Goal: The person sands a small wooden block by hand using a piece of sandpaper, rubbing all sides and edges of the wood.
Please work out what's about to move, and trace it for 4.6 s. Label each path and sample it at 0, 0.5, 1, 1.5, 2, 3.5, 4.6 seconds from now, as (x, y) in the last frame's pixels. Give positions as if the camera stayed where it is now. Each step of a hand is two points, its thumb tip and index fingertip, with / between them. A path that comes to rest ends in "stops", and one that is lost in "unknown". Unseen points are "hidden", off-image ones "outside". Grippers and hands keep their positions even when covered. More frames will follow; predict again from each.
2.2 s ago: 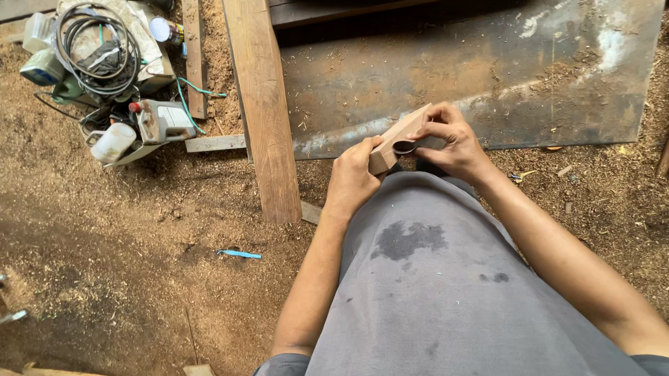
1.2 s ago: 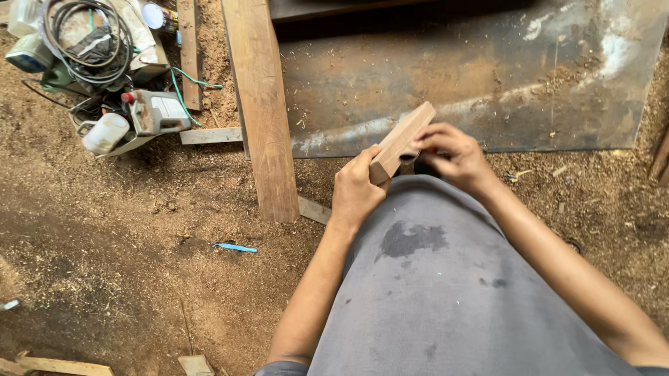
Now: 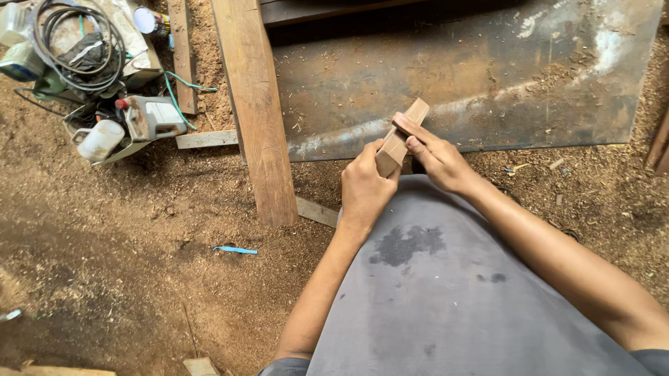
dark piece of sandpaper: (403, 127) (384, 150) (390, 154) (405, 129) (390, 156) (388, 164) (404, 126)
right hand: (405, 138)/(394, 114) (401, 159)/(380, 137) (407, 167)/(388, 143) (413, 136)/(399, 117) (406, 166)/(383, 145) (414, 180)/(388, 157) (407, 132)/(395, 116)

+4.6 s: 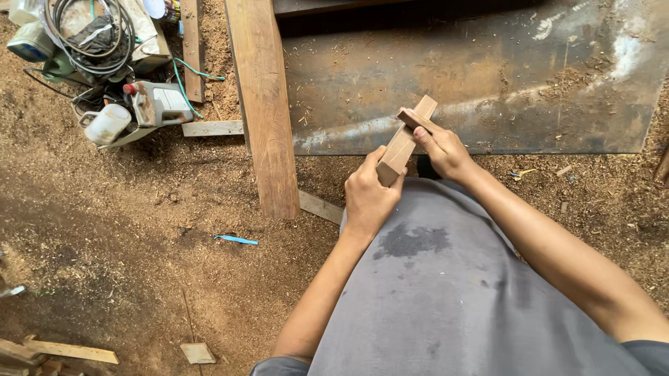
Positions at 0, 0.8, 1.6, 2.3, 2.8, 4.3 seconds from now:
small wooden block: (405, 141) (407, 133) (402, 142) (405, 126) (400, 135) (405, 131)
dark piece of sandpaper: (411, 121) (391, 154) (401, 127) (378, 150) (398, 122) (372, 160)
right hand: (414, 127)/(402, 111) (415, 167)/(391, 143) (411, 138)/(396, 116) (406, 167)/(384, 143) (407, 129)/(393, 109) (413, 181)/(386, 161)

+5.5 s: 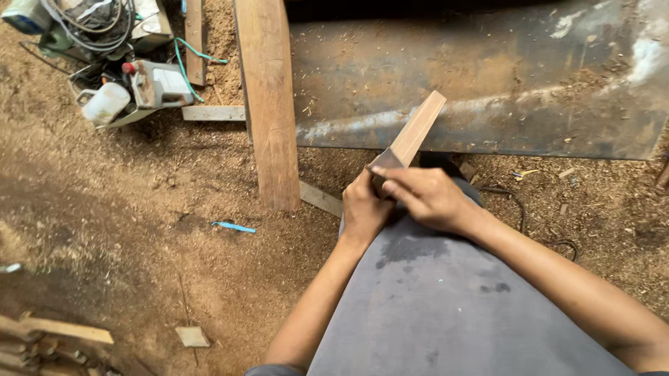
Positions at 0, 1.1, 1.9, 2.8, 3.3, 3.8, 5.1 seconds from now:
small wooden block: (411, 137) (406, 151) (407, 150) (412, 142) (408, 149) (416, 131) (403, 149)
dark piece of sandpaper: (385, 165) (404, 138) (415, 128) (387, 164) (404, 128) (398, 139) (406, 133)
left hand: (390, 187)/(381, 166) (395, 182)/(380, 160) (400, 184)/(382, 158) (390, 185)/(381, 159) (401, 181)/(383, 156) (412, 155)/(393, 146) (392, 168)/(391, 136)
right hand: (393, 188)/(382, 171) (397, 149)/(396, 138) (415, 139)/(414, 130) (395, 190)/(390, 174) (407, 138)/(404, 129) (424, 157)/(413, 147) (406, 164)/(394, 100)

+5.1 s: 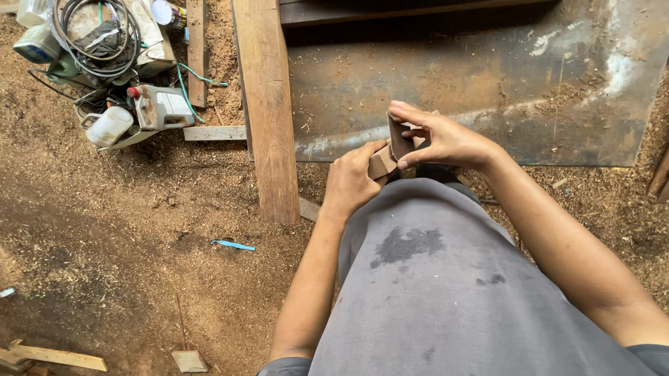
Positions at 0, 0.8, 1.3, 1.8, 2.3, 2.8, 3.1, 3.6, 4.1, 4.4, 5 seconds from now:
small wooden block: (397, 153) (397, 147) (395, 147) (399, 136) (395, 134) (400, 131) (403, 129) (397, 136) (404, 132) (405, 129) (412, 132)
dark piece of sandpaper: (399, 137) (391, 141) (393, 139) (387, 125) (389, 120) (364, 146) (367, 142) (386, 121) (366, 147) (376, 144) (415, 108)
left hand: (388, 171)/(385, 140) (380, 174)/(369, 149) (386, 169)/(371, 147) (392, 160)/(369, 148) (389, 153)/(363, 145) (390, 162)/(368, 155) (390, 163)/(364, 151) (393, 160)/(369, 153) (393, 165)/(364, 154) (398, 159)/(356, 130) (412, 162)/(396, 149)
right hand: (401, 167)/(387, 107) (395, 173)/(369, 123) (402, 171)/(382, 125) (403, 150)/(386, 127) (403, 129)/(387, 116) (393, 170)/(377, 155) (393, 160)/(377, 147) (399, 131)/(387, 119) (394, 163)/(377, 148) (404, 159)/(387, 145) (422, 117)/(410, 109)

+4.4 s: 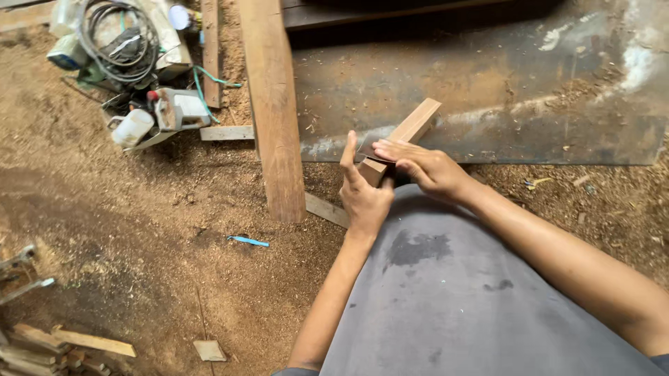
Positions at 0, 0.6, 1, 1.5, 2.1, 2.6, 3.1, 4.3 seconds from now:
small wooden block: (402, 137) (410, 140) (412, 144) (411, 145) (418, 142) (433, 118) (427, 143) (428, 147)
dark piece of sandpaper: (375, 150) (416, 113) (428, 107) (411, 121) (443, 121) (410, 126) (419, 140) (418, 115)
left hand: (396, 166)/(353, 138) (410, 170)/(393, 156) (405, 179)/(386, 166) (407, 180)/(390, 163) (429, 158)/(398, 111) (433, 137)/(427, 131) (447, 167)/(450, 118) (451, 157)/(441, 132)
right hand: (403, 166)/(386, 151) (424, 122)/(411, 113) (432, 113)/(421, 108) (425, 136)/(409, 129) (476, 132)/(447, 118) (411, 165)/(406, 140) (434, 178)/(419, 152) (429, 152)/(423, 126)

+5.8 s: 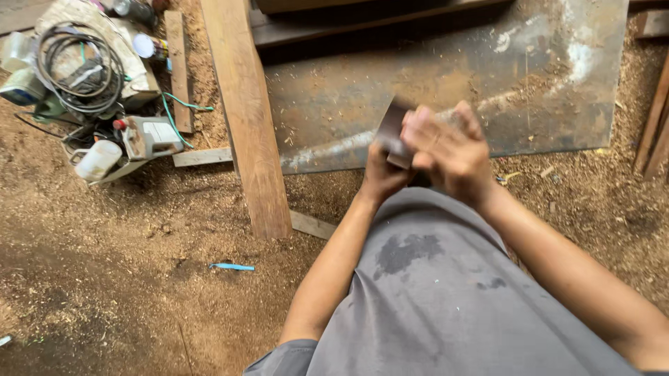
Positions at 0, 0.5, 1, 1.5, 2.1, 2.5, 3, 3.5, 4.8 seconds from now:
small wooden block: (402, 155) (405, 144) (415, 142) (416, 132) (399, 152) (409, 135) (406, 147) (401, 143) (399, 138)
dark piece of sandpaper: (395, 126) (390, 160) (428, 93) (388, 147) (389, 116) (377, 157) (418, 116) (418, 122) (391, 124)
left hand: (424, 154)/(413, 134) (429, 155)/(419, 121) (423, 155)/(420, 112) (426, 151)/(417, 115) (419, 158)/(409, 134) (413, 143)/(412, 121) (424, 159)/(414, 119) (420, 153)/(412, 117) (417, 153)/(372, 97)
right hand: (415, 155)/(407, 128) (412, 177)/(401, 159) (444, 112)/(430, 102) (398, 182)/(388, 158) (403, 145)/(395, 124) (387, 188)/(378, 167) (443, 140)/(423, 122) (433, 144)/(425, 114) (414, 141)/(397, 127)

